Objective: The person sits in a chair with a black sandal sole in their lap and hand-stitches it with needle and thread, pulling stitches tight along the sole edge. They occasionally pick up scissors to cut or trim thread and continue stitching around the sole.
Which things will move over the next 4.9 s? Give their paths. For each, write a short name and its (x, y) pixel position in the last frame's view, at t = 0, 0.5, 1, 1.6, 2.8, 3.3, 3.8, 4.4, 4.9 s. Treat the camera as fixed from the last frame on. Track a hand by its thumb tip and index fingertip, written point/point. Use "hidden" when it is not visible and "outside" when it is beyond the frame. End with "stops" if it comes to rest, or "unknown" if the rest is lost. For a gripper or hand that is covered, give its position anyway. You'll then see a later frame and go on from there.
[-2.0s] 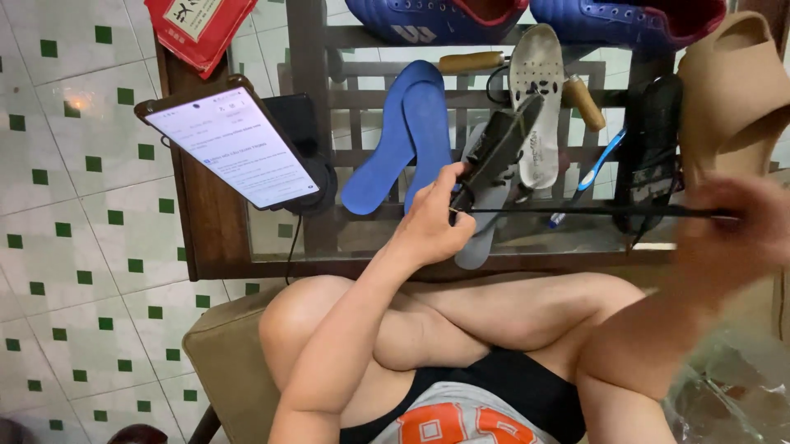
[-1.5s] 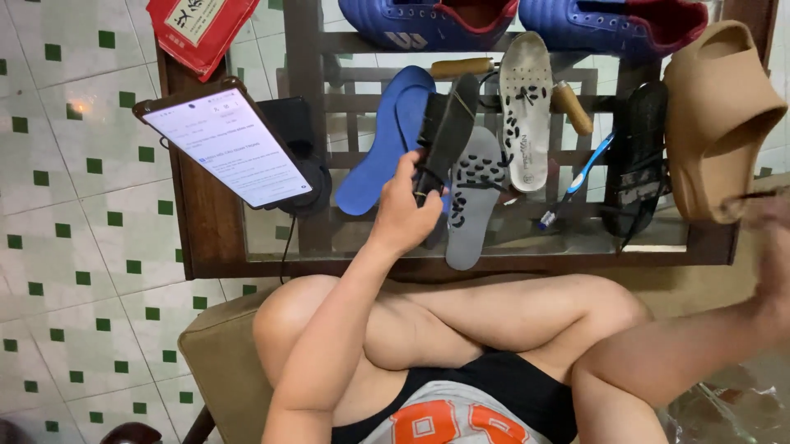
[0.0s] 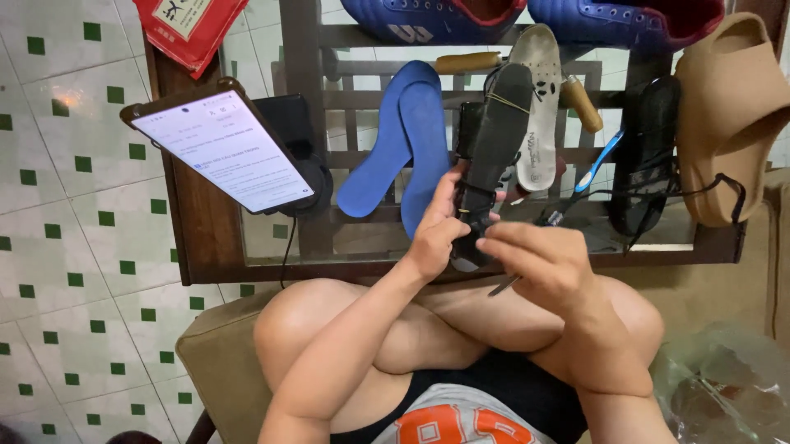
black sandal sole: (490, 163) (489, 159) (494, 168) (502, 172) (513, 170) (513, 168) (520, 188) (519, 185) (515, 191)
black flat lace thread: (617, 194) (622, 202) (624, 209) (633, 205) (649, 206) (636, 208) (642, 210) (631, 210) (634, 213)
thin metal needle tool: (501, 287) (482, 300) (502, 246) (512, 230) (509, 253) hidden hidden hidden hidden
left hand: (464, 228)/(470, 161) (466, 221)/(467, 162) (465, 230)/(467, 176) (467, 226)/(468, 166) (480, 219)/(477, 179) (481, 218)/(475, 175) (493, 240)/(485, 178) (493, 235)/(487, 173) (498, 234)/(494, 178)
right hand: (508, 246)/(479, 244) (487, 258)/(462, 262) (482, 215)/(478, 216) (486, 213)/(486, 213) (482, 236)/(481, 232) (494, 226)/(488, 221) (491, 241)/(479, 235) (496, 232)/(492, 226) (502, 231)/(498, 232)

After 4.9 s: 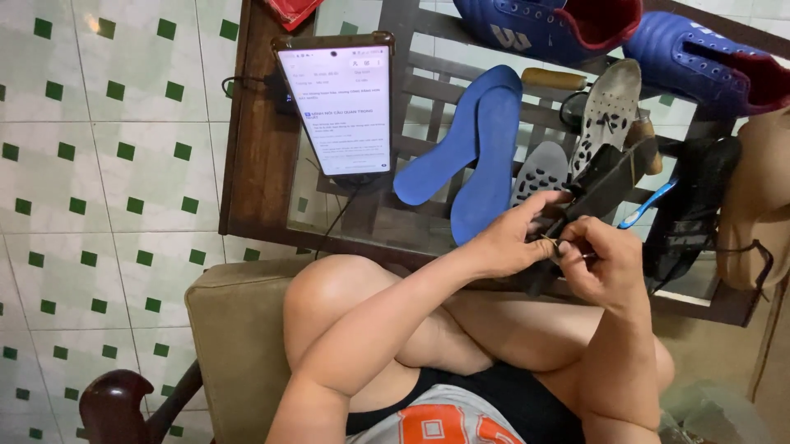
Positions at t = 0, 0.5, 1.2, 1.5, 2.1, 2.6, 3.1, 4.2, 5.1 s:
black sandal sole: (590, 207) (590, 205) (600, 202) (592, 200) (587, 200) (587, 199) (594, 209) (552, 170) (569, 176)
black flat lace thread: (710, 249) (714, 247) (724, 253) (724, 255) (722, 255) (720, 254) (728, 252) (728, 255) (690, 218)
thin metal needle tool: hidden hidden hidden hidden (607, 239) (609, 244) hidden hidden (578, 226)
left hand: (568, 245)/(565, 191) (549, 250)/(562, 202) (566, 242)/(571, 199) (567, 246)/(567, 199) (560, 245)/(558, 199) (563, 245)/(560, 198) (556, 253)/(566, 212) (522, 205)/(532, 170) (522, 218)/(549, 188)
right hand: (564, 244)/(559, 244) (559, 252)/(557, 246) (566, 242)/(570, 240) (575, 242)/(583, 242) (569, 250)/(582, 236) (560, 246)/(574, 227) (599, 237)/(596, 222) outside/(785, 252) (533, 220)/(536, 215)

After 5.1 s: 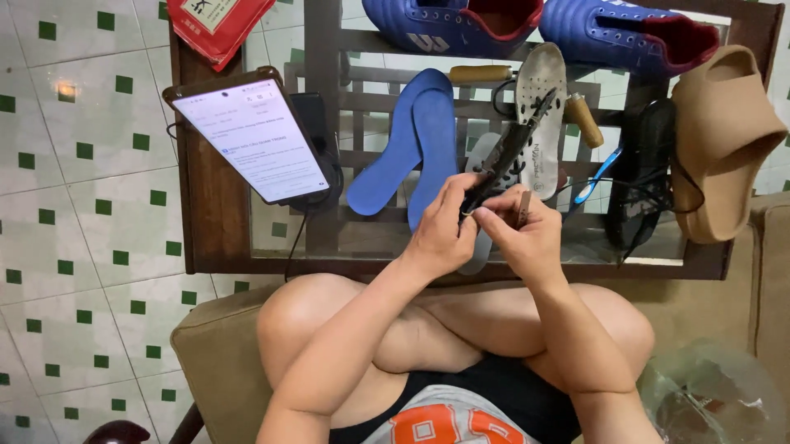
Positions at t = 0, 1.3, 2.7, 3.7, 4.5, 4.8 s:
black flat lace thread: (623, 184) (621, 180) (612, 208) (617, 209) (610, 211) (609, 206)
thin metal needle tool: (523, 208) (519, 221) hidden (518, 229) stops
left hand: (467, 210)/(485, 178) (474, 230)/(490, 184) (462, 218)/(479, 171) (478, 220)/(488, 174) (481, 217)/(484, 188) (476, 211)/(474, 192)
right hand: (481, 210)/(484, 204) (503, 197)/(493, 199) (498, 213)/(484, 208) (493, 213)/(494, 213) (491, 219)/(492, 219) (491, 223)/(491, 221)

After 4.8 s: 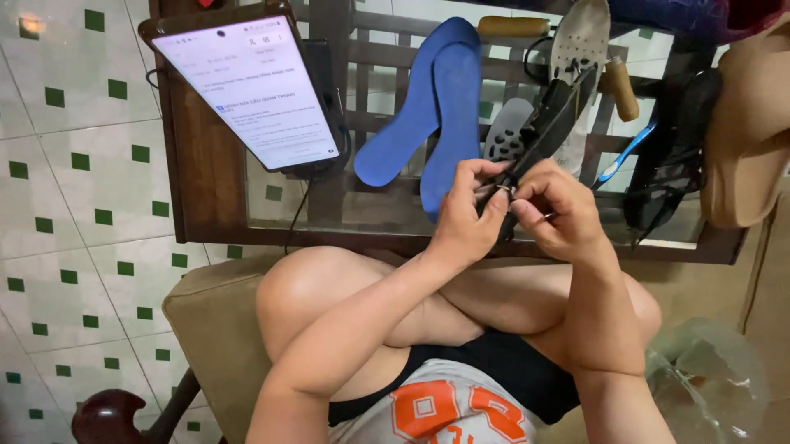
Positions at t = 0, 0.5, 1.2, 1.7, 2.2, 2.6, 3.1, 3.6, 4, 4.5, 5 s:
black sandal sole: (533, 154) (539, 148) (563, 186) (555, 175) (553, 164) (566, 186) (544, 162) (509, 139) (523, 140) (531, 136) (525, 140)
black flat lace thread: (654, 191) (659, 196) (655, 203) (635, 203) (629, 193) (637, 200) (586, 204) (663, 207) (714, 196) (675, 178) (666, 199)
thin metal needle tool: (544, 217) (552, 211) hidden hidden hidden hidden (659, 208) (627, 203) (602, 199) (570, 194) (536, 213)
left hand: (501, 190)/(499, 168) (502, 187)/(494, 180) (508, 226)/(514, 195) (517, 227)/(529, 174) (514, 217)/(527, 167) (517, 227)/(532, 176) (504, 207)/(517, 152) (481, 174)/(486, 125) (496, 183)/(498, 140) (500, 195)/(505, 159) (499, 201)/(498, 167)
right hand: (515, 203)/(516, 201) (513, 199)/(515, 197) (532, 227)/(525, 214) (538, 219)/(537, 215) (538, 213)/(540, 207) (545, 230)/(547, 215) (659, 207)/(649, 178) outside (526, 206)/(520, 199) (513, 189)/(516, 199) (511, 227)/(517, 237)

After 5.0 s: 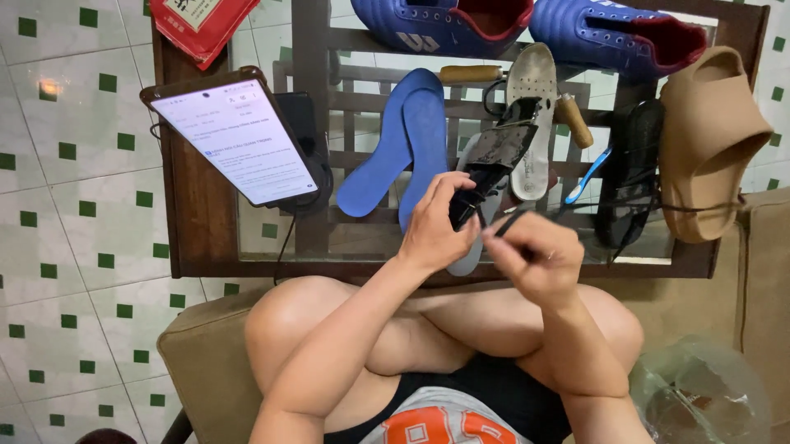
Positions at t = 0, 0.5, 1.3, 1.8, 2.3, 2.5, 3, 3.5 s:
black sandal sole: (494, 160) (490, 145) (496, 164) (506, 156) (517, 160) (525, 165) (551, 165) (556, 177)
black flat lace thread: (617, 205) (514, 212) (444, 252) (446, 251) (444, 254) (446, 258) (437, 236) (492, 223)
thin metal needle tool: (507, 224) (540, 392) (503, 220) (515, 205) (526, 191) (532, 195) (568, 193) hidden
left hand: (476, 216)/(472, 185) (479, 209)/(466, 176) (475, 212)/(471, 183) (470, 204)/(470, 197) (470, 207)/(471, 200) (475, 206)/(478, 206) (464, 195)/(479, 194) (481, 224)/(470, 236)
right hand: (486, 239)/(492, 247) (490, 377)/(490, 374) (482, 205)/(482, 205) (482, 206)/(485, 203) (489, 211)/(488, 193) (496, 220)/(495, 195) (521, 224)/(522, 196) (507, 234)/(507, 206)

